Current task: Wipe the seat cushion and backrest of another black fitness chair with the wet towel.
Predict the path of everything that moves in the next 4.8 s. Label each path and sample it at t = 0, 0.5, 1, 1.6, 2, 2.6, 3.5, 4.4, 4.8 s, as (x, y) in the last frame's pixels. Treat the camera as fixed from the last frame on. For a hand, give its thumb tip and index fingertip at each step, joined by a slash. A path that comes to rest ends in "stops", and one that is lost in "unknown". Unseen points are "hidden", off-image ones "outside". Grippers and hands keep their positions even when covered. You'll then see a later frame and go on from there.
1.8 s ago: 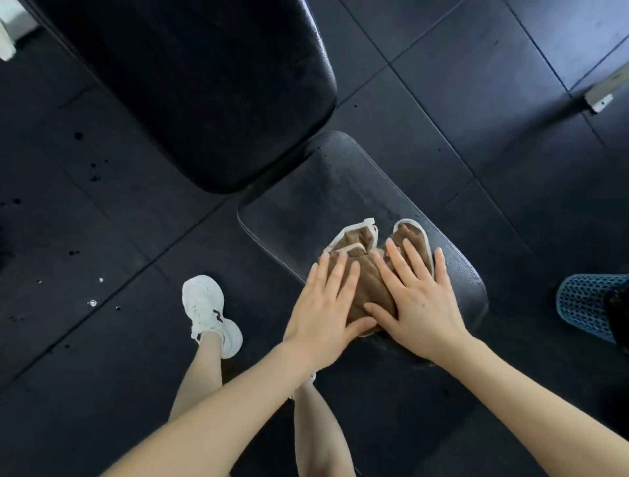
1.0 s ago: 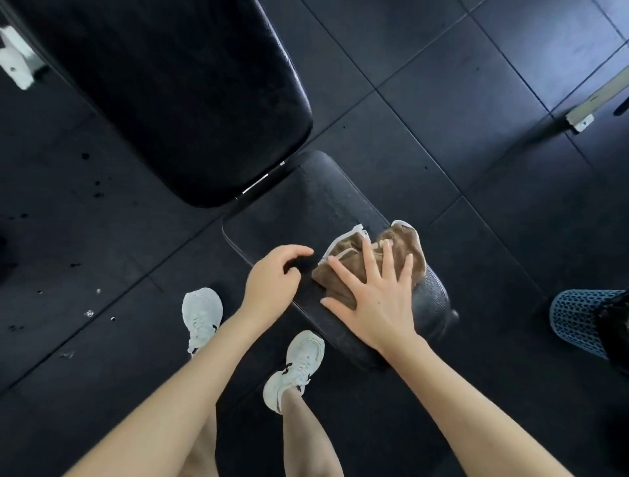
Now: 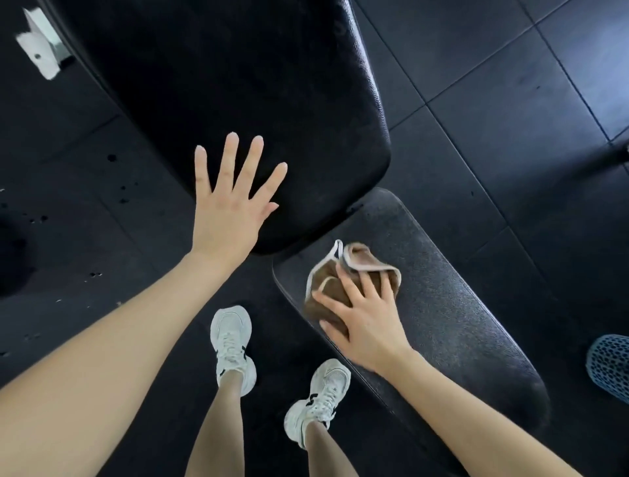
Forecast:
brown towel with white trim: (351, 282) (338, 243) (331, 277) (474, 392) (425, 269) (403, 237) (417, 407) hidden hidden
left hand: (272, 198)/(281, 157) (273, 198)/(281, 156) (273, 199)/(284, 156) (268, 226)/(300, 187) (297, 193)/(317, 152) (305, 183)/(324, 140) (330, 298)/(377, 249) unknown
right hand: (324, 317)/(318, 293) (304, 278)/(304, 254) (293, 319)/(294, 291) (428, 433)/(425, 391) (409, 275)/(411, 250) (394, 242)/(391, 221) outside/(410, 451) unknown

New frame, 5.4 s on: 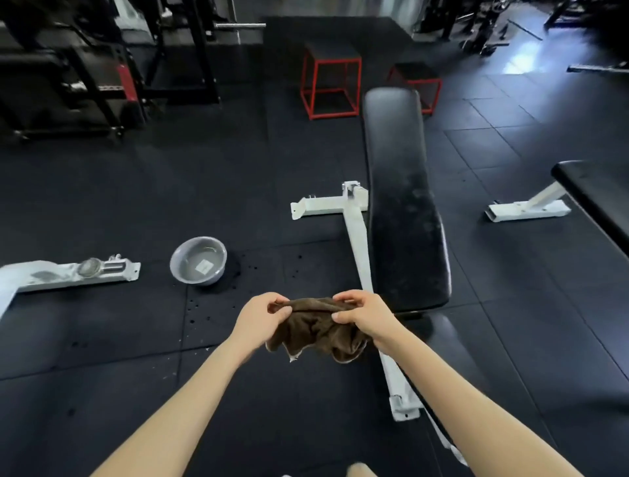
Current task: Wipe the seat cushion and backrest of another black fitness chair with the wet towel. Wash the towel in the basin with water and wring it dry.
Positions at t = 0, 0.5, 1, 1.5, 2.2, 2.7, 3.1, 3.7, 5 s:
brown towel with white trim: (316, 328) (205, 247) (184, 237) (197, 263) (195, 258) (190, 252) (193, 253) (189, 255) (182, 250)
left hand: (289, 309)/(293, 307) (186, 239)/(189, 239) (170, 232)/(172, 234) (188, 258)/(189, 256) (194, 248)/(196, 255) (194, 241)/(197, 247) (193, 246)/(196, 253) (192, 247)/(197, 246) (189, 240)/(189, 246)
right hand: (333, 322)/(330, 304) (217, 243)/(217, 232) (189, 236)/(193, 229) (203, 269)/(207, 261) (202, 247)/(202, 254) (197, 247)/(189, 251) (199, 251)/(190, 252) (199, 251)/(189, 253) (187, 245)/(186, 247)

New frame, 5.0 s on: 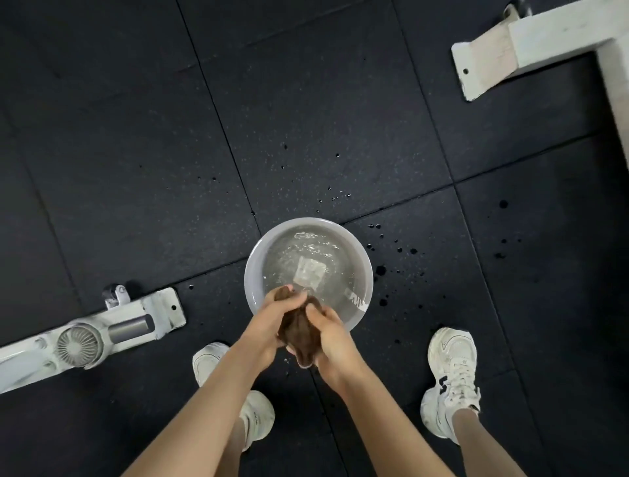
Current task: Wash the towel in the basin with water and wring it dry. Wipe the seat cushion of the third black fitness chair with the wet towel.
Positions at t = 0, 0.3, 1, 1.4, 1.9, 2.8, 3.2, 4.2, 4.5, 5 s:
brown towel with white trim: (300, 327) (320, 342) hidden hidden hidden hidden hidden outside outside outside
left hand: (307, 291)/(301, 289) (324, 314)/(310, 292) unknown
right hand: (308, 306)/(302, 305) (349, 331)/(341, 320) unknown

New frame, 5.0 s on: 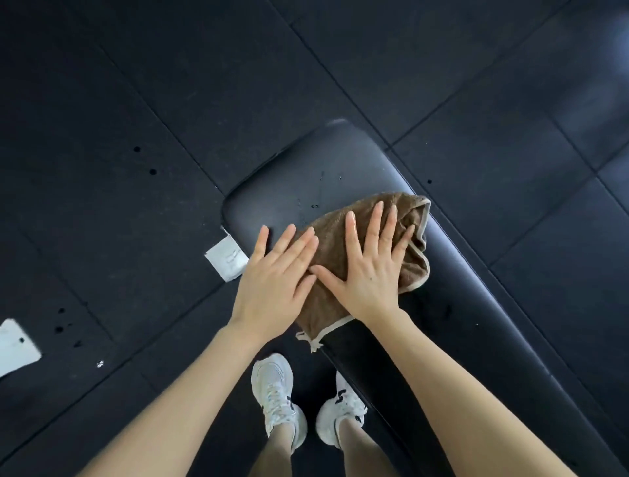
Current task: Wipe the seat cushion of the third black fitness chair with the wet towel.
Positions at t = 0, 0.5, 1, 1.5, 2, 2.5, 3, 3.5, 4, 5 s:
brown towel with white trim: (359, 264) (317, 245) (333, 261) (305, 257) (280, 240) (279, 196) (341, 164) (368, 169) (401, 227) (300, 244)
left hand: (313, 271)/(310, 236) (218, 246)/(227, 228) (237, 243)/(239, 225) (212, 212)/(209, 190) (185, 201)/(200, 189) (195, 203)/(209, 190) (257, 209)/(228, 193) (294, 204)/(273, 177) (296, 204)/(276, 175) (199, 248)/(195, 231)
right hand: (313, 261)/(350, 215) (329, 239)/(324, 191) (303, 272)/(307, 227) (275, 275)/(268, 231) (253, 262)/(243, 221) (254, 219)/(244, 205) (310, 180)/(305, 162) (337, 172)/(331, 153) (363, 227)/(358, 204) (266, 277)/(255, 261)

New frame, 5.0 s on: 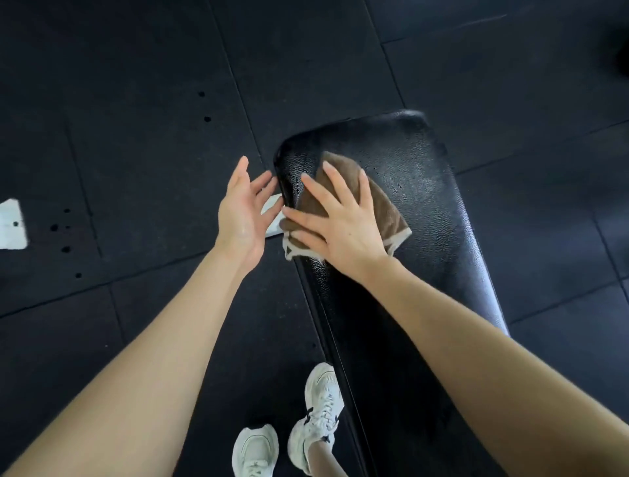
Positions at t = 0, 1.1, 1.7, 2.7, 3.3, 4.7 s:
brown towel with white trim: (342, 209) outside (541, 442) (461, 217) (429, 382) outside
left hand: (248, 171)/(248, 159) (416, 311)/(417, 288) (402, 267)/(387, 234) (393, 266)/(381, 233) (376, 360)/(378, 334) outside/(447, 475)
right hand: (297, 228)/(291, 210) outside/(461, 474) (499, 412)/(494, 382) (438, 222)/(430, 194) (387, 385)/(392, 357) outside

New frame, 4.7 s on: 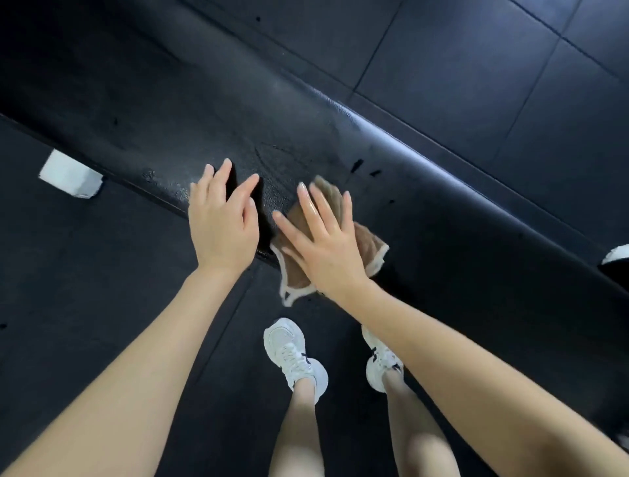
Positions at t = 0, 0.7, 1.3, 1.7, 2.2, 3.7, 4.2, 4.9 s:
brown towel with white trim: (327, 241) (359, 169) (405, 173) (523, 305) (464, 325) (531, 253) (614, 362) (591, 346)
left hand: (244, 198)/(251, 177) (297, 186)/(292, 163) (352, 223)/(348, 195) (399, 252)/(396, 220) (396, 285)/(403, 255) (489, 266)/(490, 246) (479, 295)/(495, 262) (443, 329)/(465, 298)
right hand: (286, 237)/(280, 208) (329, 167)/(330, 133) (380, 167)/(377, 131) (502, 298)/(504, 269) (444, 325)/(441, 297) (508, 253)/(507, 229) (594, 356)/(610, 334) (555, 369)/(581, 337)

